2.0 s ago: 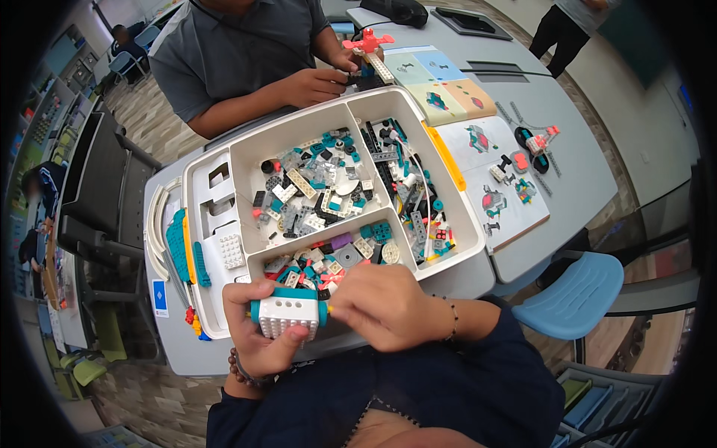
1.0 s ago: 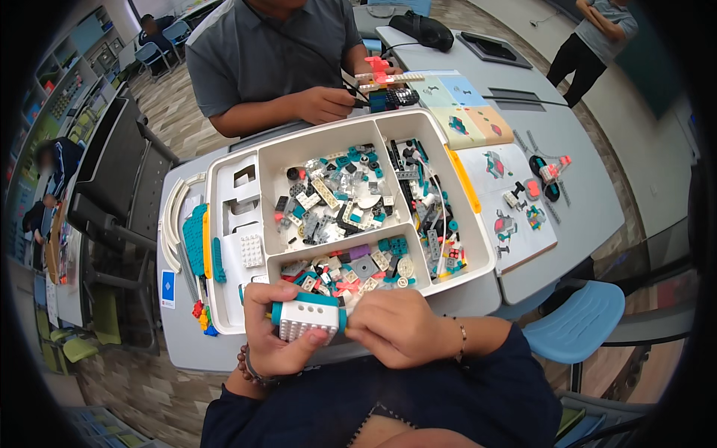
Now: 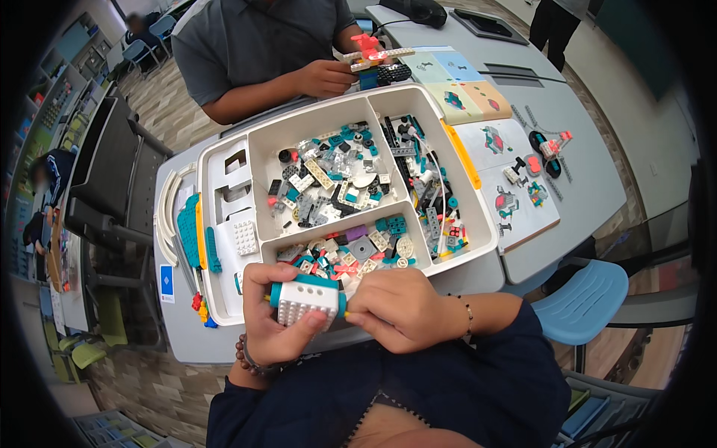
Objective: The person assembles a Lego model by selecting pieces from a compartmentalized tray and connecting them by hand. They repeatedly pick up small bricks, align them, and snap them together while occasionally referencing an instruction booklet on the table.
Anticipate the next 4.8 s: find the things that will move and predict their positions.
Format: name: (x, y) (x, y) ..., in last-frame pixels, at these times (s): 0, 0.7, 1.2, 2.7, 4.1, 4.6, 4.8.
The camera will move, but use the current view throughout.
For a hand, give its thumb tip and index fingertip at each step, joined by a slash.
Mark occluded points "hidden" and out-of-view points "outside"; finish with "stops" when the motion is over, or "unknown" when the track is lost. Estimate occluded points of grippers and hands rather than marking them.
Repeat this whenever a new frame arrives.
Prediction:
white and teal motor block: (308, 301) (309, 296) (315, 292) (292, 281) stops
left hand: (323, 317)/(288, 274) (325, 310)/(290, 272) (329, 306)/(296, 263) (295, 291)/(266, 252) (287, 288)/(263, 249) (285, 292)/(256, 250) (282, 289)/(253, 245)
right hand: (353, 311)/(358, 304) (356, 291)/(360, 290) (360, 293)/(362, 287) (482, 86)/(482, 79) (435, 78)/(445, 70) (548, 149)/(544, 137) (531, 173)/(532, 159)

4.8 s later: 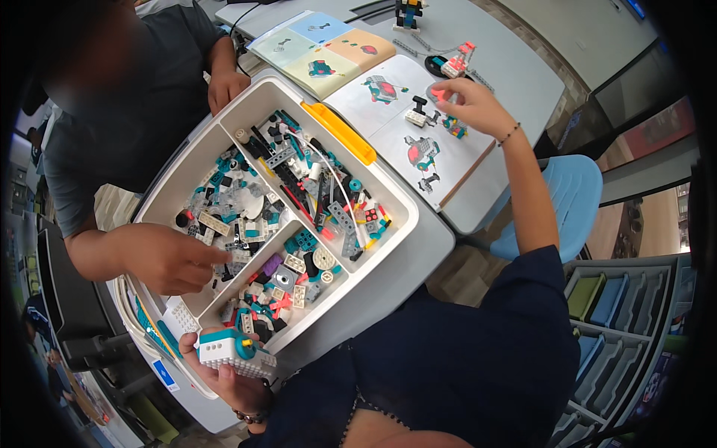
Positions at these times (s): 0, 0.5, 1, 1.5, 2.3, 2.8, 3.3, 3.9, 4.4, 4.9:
white and teal motor block: (229, 351) (231, 353) (229, 352) (253, 369) (328, 376) (427, 323) (437, 143) (432, 149) (431, 143) (431, 143)
small black and white brick assembly: (420, 113) (423, 96) (432, 90) (421, 104) stops
long black brick with holes: hidden hidden hidden hidden hidden (106, 256) (106, 256) (172, 277) (198, 394) (178, 384)
left hand: (223, 365)/(189, 330) (229, 368)/(190, 334) (225, 366)/(188, 330) (255, 388)/(205, 344) (339, 382)/(300, 376) (365, 389)/(330, 359) (196, 400)/(167, 394) (157, 290)/(152, 281) (209, 391)/(192, 381) (184, 392)/(184, 376)
right hand: (440, 106)/(436, 89) (419, 107)/(419, 102) (434, 101)/(425, 87) (422, 114)/(430, 101) (423, 298)/(430, 271) (425, 330)/(416, 293) (449, 130)/(441, 129) (459, 143)/(458, 127) (450, 208)/(447, 182) (381, 195)/(372, 188)

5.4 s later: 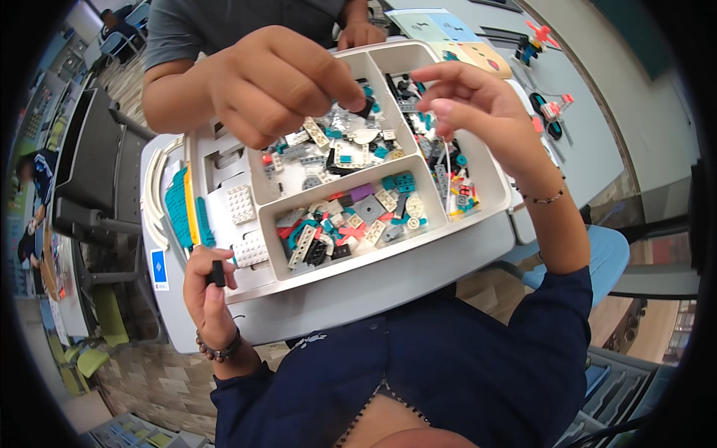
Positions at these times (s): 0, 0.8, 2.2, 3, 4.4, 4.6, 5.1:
long black brick with holes: (217, 273) (216, 294) (231, 284) (244, 289) (241, 290) (241, 290) (242, 275)
short black brick: (365, 106) (502, 120) (245, 286) (270, 294) (256, 297) (258, 297) (261, 273)
small white brick: hidden hidden hidden hidden (350, 226) (350, 226) (394, 167)
left hand: (216, 286)/(224, 267) (209, 311)/(226, 286) (256, 298)/(242, 282) (282, 304)/(256, 286) (270, 303)/(247, 289) (273, 304)/(248, 291) (257, 281)/(252, 273)
right hand: (435, 106)/(418, 83) (502, 131)/(500, 109) (533, 144)/(534, 126) (366, 225)/(326, 239) (400, 212)/(377, 216) (381, 219)/(363, 216) (401, 155)/(396, 147)

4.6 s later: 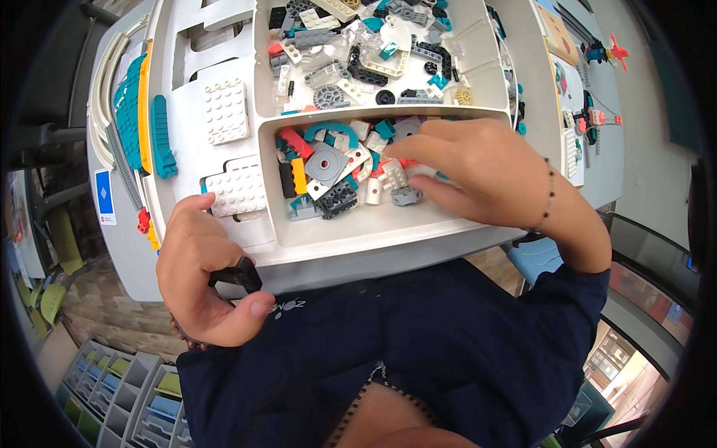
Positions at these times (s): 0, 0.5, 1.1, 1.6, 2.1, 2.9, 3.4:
long black brick with holes: (226, 274) (232, 256) outside outside outside (456, 77) (456, 79)
short black brick: (249, 274) (262, 248) outside outside outside (478, 72) (475, 71)
small white brick: (394, 174) (520, 137) (614, 125) (596, 113) (612, 133) (519, 87) (504, 83)
left hand: (277, 292)/(233, 262) (257, 266)/(246, 247) (357, 29)/(354, 5) outside (445, 16)/outside (446, 95)/(450, 65) (451, 100)/(453, 64)
right hand: (434, 172)/(414, 163) (533, 126)/(517, 104) (616, 131)/(614, 122) (599, 118)/(597, 111) (613, 137)/(614, 116) (518, 104)/(516, 69) (503, 103)/(512, 74)

